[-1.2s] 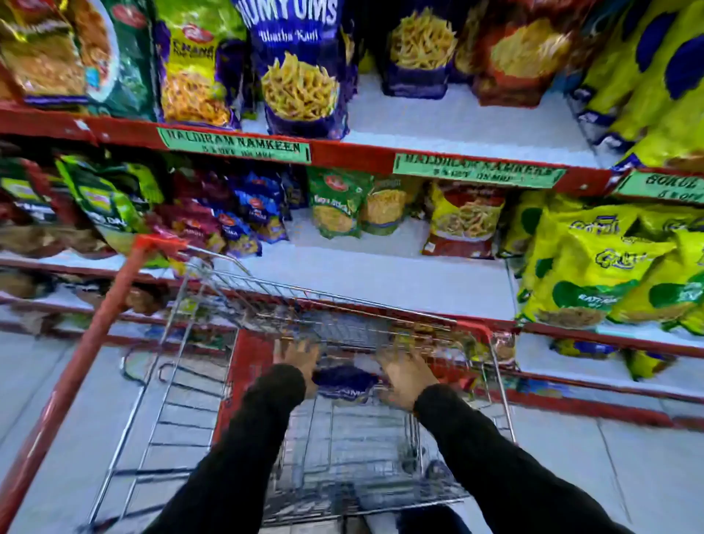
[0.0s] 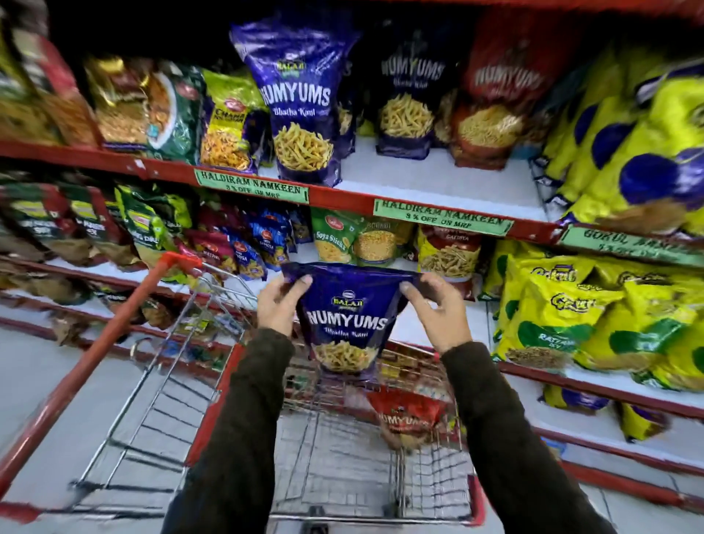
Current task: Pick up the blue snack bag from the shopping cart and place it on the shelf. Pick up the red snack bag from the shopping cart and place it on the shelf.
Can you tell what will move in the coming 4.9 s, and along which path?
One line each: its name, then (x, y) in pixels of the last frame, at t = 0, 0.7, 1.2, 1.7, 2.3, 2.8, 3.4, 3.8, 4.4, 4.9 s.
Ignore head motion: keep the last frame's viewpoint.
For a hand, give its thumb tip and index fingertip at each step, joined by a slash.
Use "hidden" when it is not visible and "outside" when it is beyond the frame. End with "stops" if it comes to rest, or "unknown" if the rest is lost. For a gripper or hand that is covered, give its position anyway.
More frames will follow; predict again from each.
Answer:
blue Numyums snack bag: (347, 319) (421, 120) (411, 99) (405, 105) (398, 114) stops
red Numyums snack bag: (406, 418) (406, 418) (406, 418) (406, 418) (406, 418) (406, 418) (406, 403) (417, 387) (531, 226) (580, 120)
left hand: (309, 277)/(303, 279) (390, 29)/(392, 53) (384, 35)/(368, 45) (366, 107)/(367, 121) (358, 139)/(352, 141) (369, 274)/(378, 265) (366, 393)/(366, 393) (373, 361)/(368, 358) (452, 156)/(449, 154) (520, 41)/(522, 51)
right hand: (401, 283)/(406, 289) (491, 33)/(484, 36) (471, 47)/(471, 43) (441, 101)/(436, 116) (426, 149)/(422, 147) (427, 300)/(425, 279) (440, 416)/(437, 411) (461, 387)/(465, 385) (597, 196)/(602, 192) (639, 62)/(624, 76)

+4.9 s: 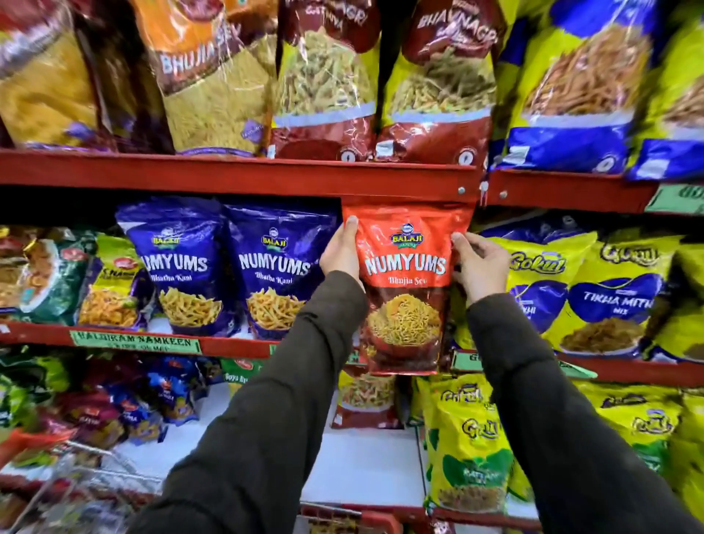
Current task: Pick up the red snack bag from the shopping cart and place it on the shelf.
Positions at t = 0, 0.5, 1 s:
red Numyums snack bag: (405, 286) (392, 254) (387, 255)
left hand: (360, 218)/(366, 223) (356, 217)/(349, 217) (357, 257)/(358, 271)
right hand: (450, 232)/(446, 239) (431, 233)/(428, 230) (424, 262)/(418, 273)

